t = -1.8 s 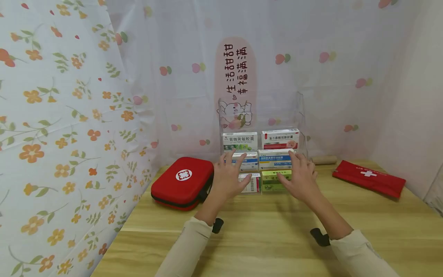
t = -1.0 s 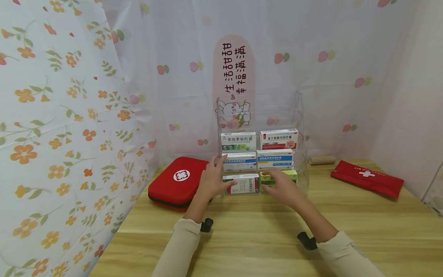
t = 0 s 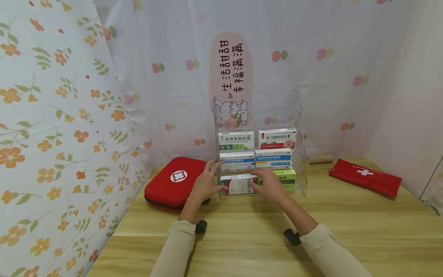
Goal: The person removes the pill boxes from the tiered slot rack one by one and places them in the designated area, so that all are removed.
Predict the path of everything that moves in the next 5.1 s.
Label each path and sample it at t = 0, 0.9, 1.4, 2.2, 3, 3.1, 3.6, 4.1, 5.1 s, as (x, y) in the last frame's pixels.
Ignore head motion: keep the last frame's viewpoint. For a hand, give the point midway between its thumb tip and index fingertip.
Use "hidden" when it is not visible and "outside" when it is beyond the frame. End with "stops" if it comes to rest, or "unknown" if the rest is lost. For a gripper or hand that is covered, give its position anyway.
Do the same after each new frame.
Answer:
white pill box with pink and green ends: (239, 185) (239, 184) (239, 185) (238, 179) (241, 174) (241, 175) (244, 175) (245, 182) (242, 200)
right hand: (253, 180) (252, 178) (253, 180) (253, 174) (256, 169) (258, 169) (262, 169) (263, 176) (260, 195)

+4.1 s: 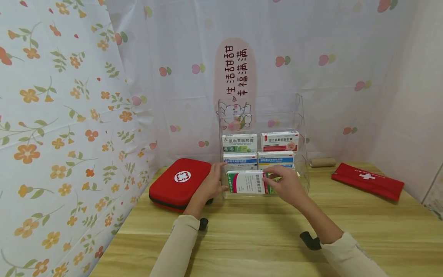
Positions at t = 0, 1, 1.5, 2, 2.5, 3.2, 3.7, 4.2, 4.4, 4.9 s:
white pill box with pink and green ends: (248, 182) (245, 201) (245, 204) (246, 206) (245, 205) (243, 204) (242, 204) (243, 207) stops
right hand: (266, 176) (263, 196) (262, 198) (262, 198) (260, 201) (259, 203) (259, 203) (260, 208) stops

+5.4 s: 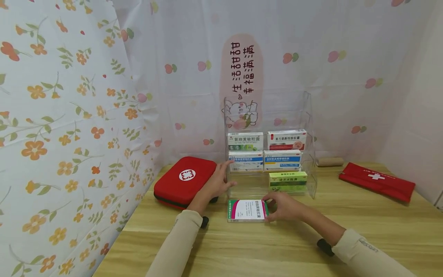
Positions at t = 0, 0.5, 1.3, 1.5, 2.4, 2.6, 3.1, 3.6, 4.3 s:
right hand: (266, 213) (269, 205) (298, 184) (300, 180) (300, 180) (301, 179) (300, 179) (300, 176) (302, 170)

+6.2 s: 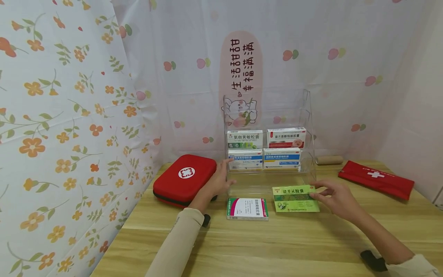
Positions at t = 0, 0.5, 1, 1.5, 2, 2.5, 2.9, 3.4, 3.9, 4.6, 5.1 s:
yellow-green pill box: (296, 199) (297, 203) (296, 204) (295, 204) (294, 207) (291, 208) stops
right hand: (314, 191) (314, 194) (312, 194) (312, 198) (312, 204) (309, 207) (309, 208) (307, 209) (307, 208) (300, 189) (292, 180)

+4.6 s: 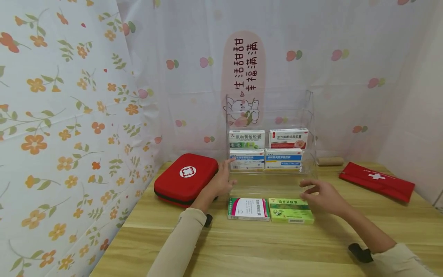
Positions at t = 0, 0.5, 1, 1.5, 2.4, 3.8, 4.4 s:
right hand: (302, 190) (293, 181) (287, 175) (273, 166) (259, 157) (259, 157) (259, 152)

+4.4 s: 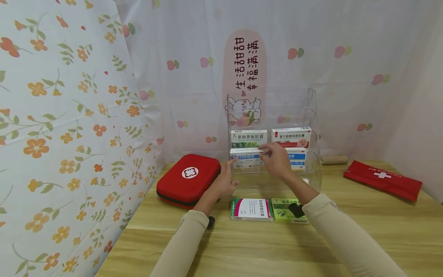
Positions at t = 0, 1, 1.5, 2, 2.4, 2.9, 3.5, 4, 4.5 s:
white and blue pill box: (248, 158) (253, 145) (256, 153) (260, 170) (259, 184) (261, 199) (260, 218) (258, 225) (255, 224)
right hand: (261, 152) (269, 140) (276, 148) (279, 164) (278, 177) (278, 193) (276, 209) (274, 215) (272, 220)

